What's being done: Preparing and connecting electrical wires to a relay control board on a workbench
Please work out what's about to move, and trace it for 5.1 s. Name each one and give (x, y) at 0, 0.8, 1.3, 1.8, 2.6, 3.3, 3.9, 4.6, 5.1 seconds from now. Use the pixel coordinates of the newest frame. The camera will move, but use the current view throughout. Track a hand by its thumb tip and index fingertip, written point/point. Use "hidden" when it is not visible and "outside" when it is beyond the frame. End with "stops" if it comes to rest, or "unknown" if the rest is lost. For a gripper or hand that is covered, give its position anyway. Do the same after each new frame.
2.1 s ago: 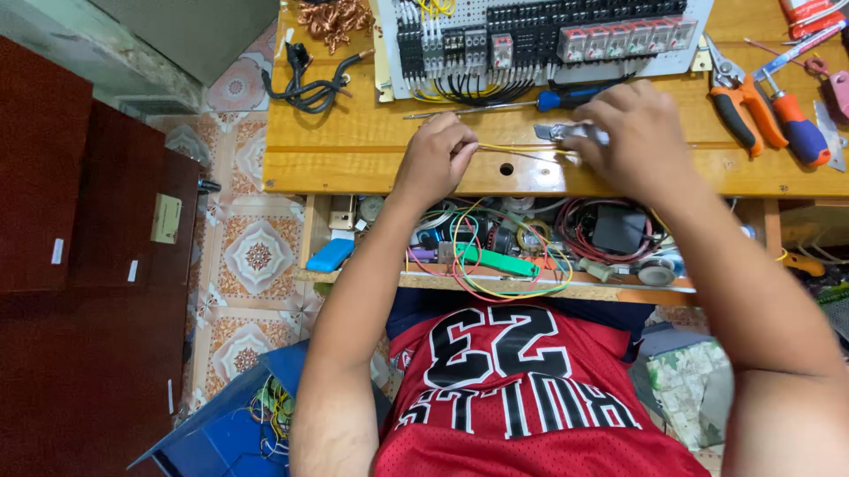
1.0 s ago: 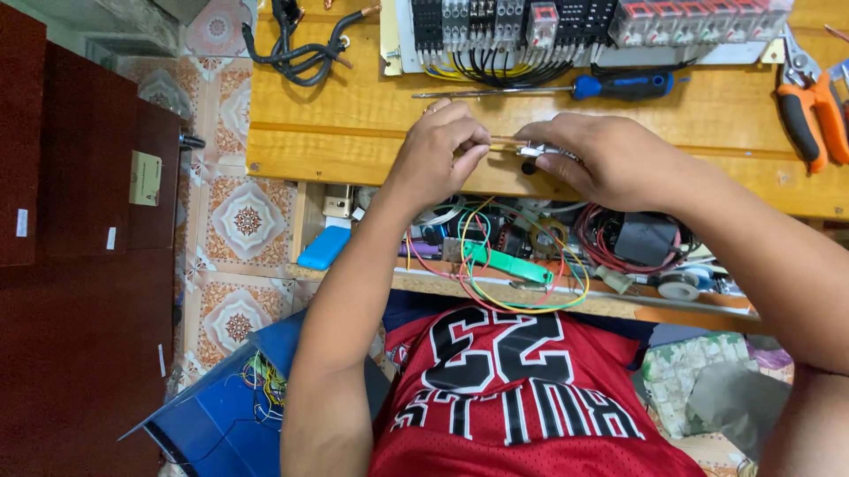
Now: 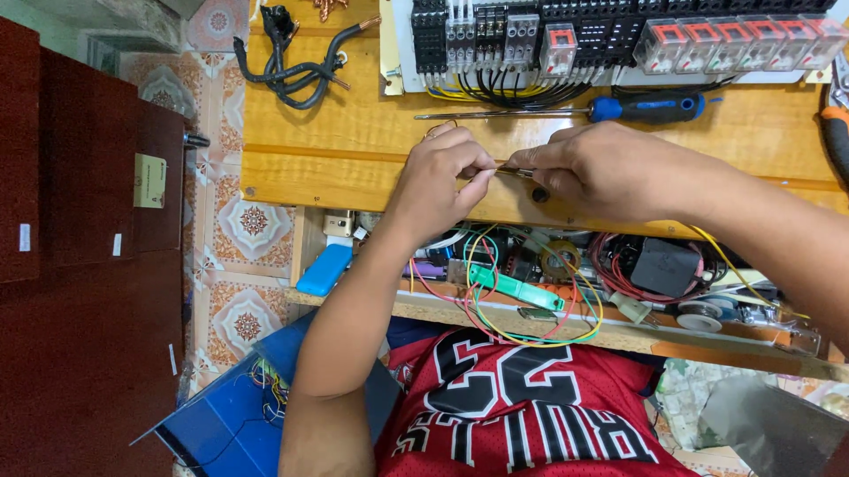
silver utility knife: (523, 172) (525, 172) (604, 155) (585, 167) outside (822, 168) (516, 179) (492, 169) hidden
long yellow wire: (501, 164) (505, 166) (537, 167) (543, 180) (639, 172) (643, 170) (481, 164) (476, 161) (476, 158)
left hand: (489, 171)/(488, 174) (489, 169)/(490, 173) (503, 161)/(504, 160) (508, 180)/(499, 175) (491, 145)/(482, 152) (473, 149)/(462, 157) (467, 160)/(472, 158) (463, 162)/(464, 160) (467, 158)/(466, 153)
right hand: (544, 181)/(513, 163) (551, 179)/(516, 162) (584, 179)/(585, 125) (587, 187)/(602, 170) outside (798, 194)/(830, 163) (500, 195)/(498, 166) (505, 174)/(494, 164) (497, 168)/(491, 163)

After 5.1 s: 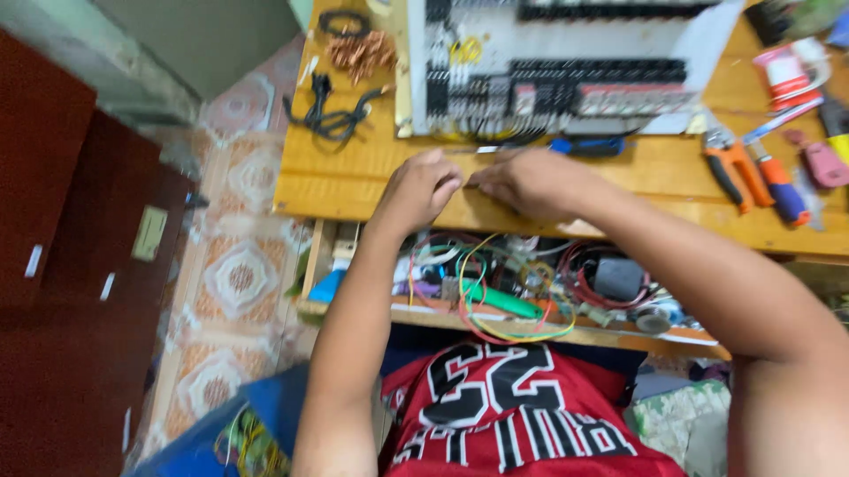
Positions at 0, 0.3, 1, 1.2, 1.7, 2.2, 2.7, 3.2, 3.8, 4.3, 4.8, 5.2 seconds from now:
right hand: (482, 189)/(477, 189) (485, 188)/(478, 185) (484, 188)/(474, 187) (484, 186)/(478, 185) (484, 190)/(482, 193) (485, 190)/(480, 190) (487, 187)/(482, 192) (492, 187)/(486, 189) (493, 189)/(492, 191) (492, 188)/(491, 192) (497, 187)/(491, 188) (501, 189)/(493, 192)

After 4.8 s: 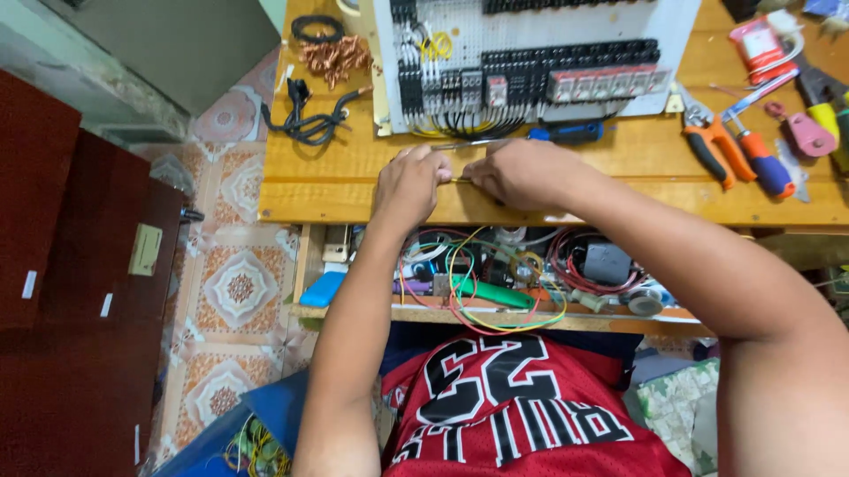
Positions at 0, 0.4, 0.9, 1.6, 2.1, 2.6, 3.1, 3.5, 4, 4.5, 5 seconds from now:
long yellow wire: (459, 180) (459, 179) (464, 178) (548, 212) (562, 247) (517, 232) (511, 227) (500, 227) (523, 189) (494, 220) (482, 221)
left hand: (445, 174)/(440, 177) (443, 171)/(441, 175) (444, 171)/(440, 173) (450, 166)/(450, 156) (481, 182)/(482, 177) (480, 185)/(470, 163) (489, 193)/(478, 169) (492, 190)/(476, 191) (415, 136)/(408, 152) (473, 178)/(457, 174) (458, 171)/(450, 169)
right hand: (477, 182)/(473, 183) (482, 184)/(475, 187) (489, 174)/(481, 172) (558, 171)/(571, 160) (484, 188)/(479, 169) (479, 195)/(476, 179) (480, 198)/(471, 172) (485, 191)/(486, 176) (554, 132)/(560, 118) (475, 187)/(479, 178) (459, 188)/(475, 193)

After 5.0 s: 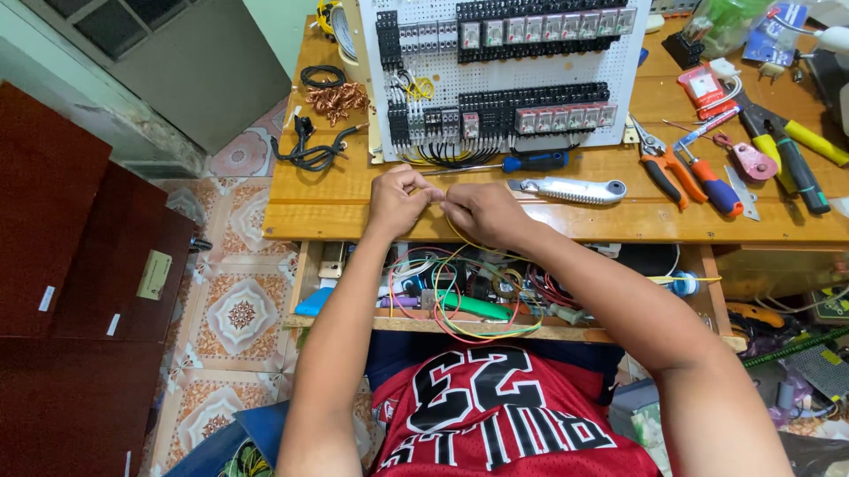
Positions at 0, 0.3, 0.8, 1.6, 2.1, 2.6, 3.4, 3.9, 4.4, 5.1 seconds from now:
long yellow wire: (464, 237) (466, 238) (478, 238) (483, 221) (490, 227) (488, 219) (480, 218) (468, 213) (456, 212) (452, 219)
left hand: (442, 193)/(435, 192) (444, 187)/(438, 187) (440, 178)/(435, 180) (435, 172)/(425, 177) (453, 191)/(458, 185) (449, 201)/(456, 198) (453, 198)/(462, 191) (454, 180)/(461, 171) (454, 178)/(459, 164) (435, 170)/(432, 156)
right hand: (443, 207)/(458, 212) (451, 208)/(460, 216) (460, 203)/(467, 216) (472, 193)/(481, 214) (481, 180)/(483, 201) (491, 170)/(488, 187) (472, 188)/(475, 197) (470, 193)/(477, 197) (453, 211)/(462, 209) (451, 232)/(463, 241)

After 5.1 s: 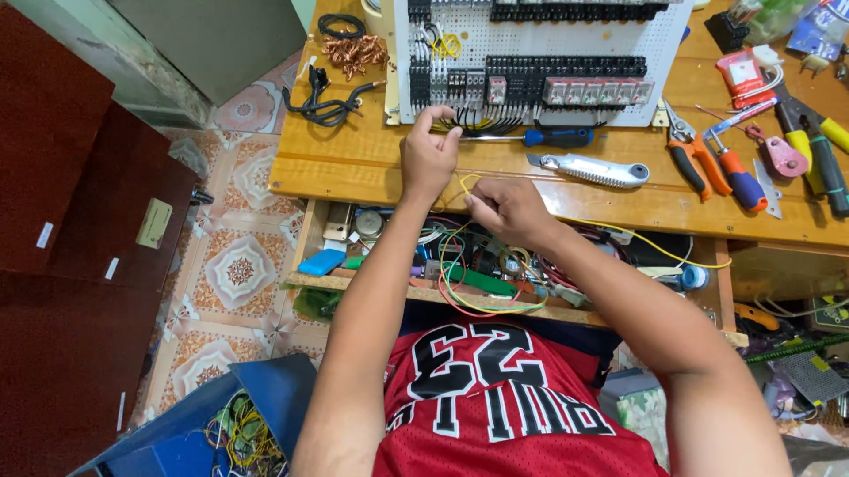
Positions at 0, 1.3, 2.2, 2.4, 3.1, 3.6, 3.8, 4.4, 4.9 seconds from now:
long yellow wire: (468, 186) (502, 195) (506, 204) (497, 206) (463, 192) (481, 213) (486, 214) (504, 236) (540, 229)
left hand: (455, 133)/(454, 117) (477, 153)/(469, 155) (485, 167)/(482, 171) (484, 166)/(481, 174) (458, 140)/(465, 133) (453, 140)/(461, 133) (453, 139)/(459, 132) (437, 135)/(445, 131) (474, 149)/(463, 134)
right hand: (467, 198)/(478, 209) (491, 146)/(495, 149) (498, 149)/(497, 180) (484, 167)/(490, 186) (464, 192)/(473, 204) (491, 226)/(500, 239) (494, 234)/(503, 246) (534, 309)/(550, 325) (585, 253)/(598, 262)

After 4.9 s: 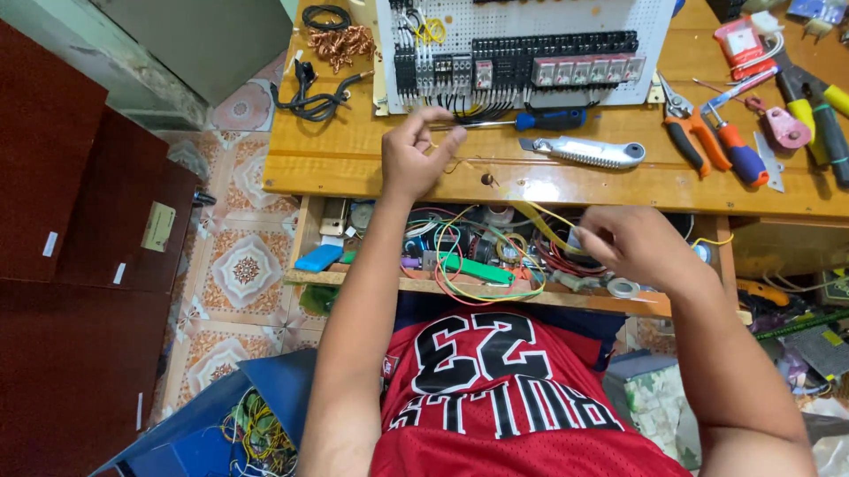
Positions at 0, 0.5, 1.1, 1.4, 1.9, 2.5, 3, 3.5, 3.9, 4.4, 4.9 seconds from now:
long yellow wire: (533, 212) (480, 217) (469, 211) (487, 173) (492, 175) (496, 191) (506, 208) (492, 204) (497, 189) (501, 187) (499, 202)
left hand: (463, 134)/(450, 119) (472, 145)/(453, 144) (455, 152)/(442, 151) (443, 158)/(431, 152) (437, 178)/(441, 173) (457, 199)/(460, 172) (515, 196)/(507, 147) (492, 182)/(496, 172) (467, 167)/(467, 170) (394, 172)/(396, 176) (514, 163)/(515, 129)
right hand: (581, 235)/(594, 242) (507, 195)/(508, 199) (483, 203)/(451, 193) (499, 170)/(488, 148) (513, 159)/(510, 150) (513, 180)/(511, 163) (501, 174)/(502, 159) (496, 177)/(495, 168) (502, 168)/(503, 161) (519, 157)/(520, 145) (506, 165)/(505, 157)

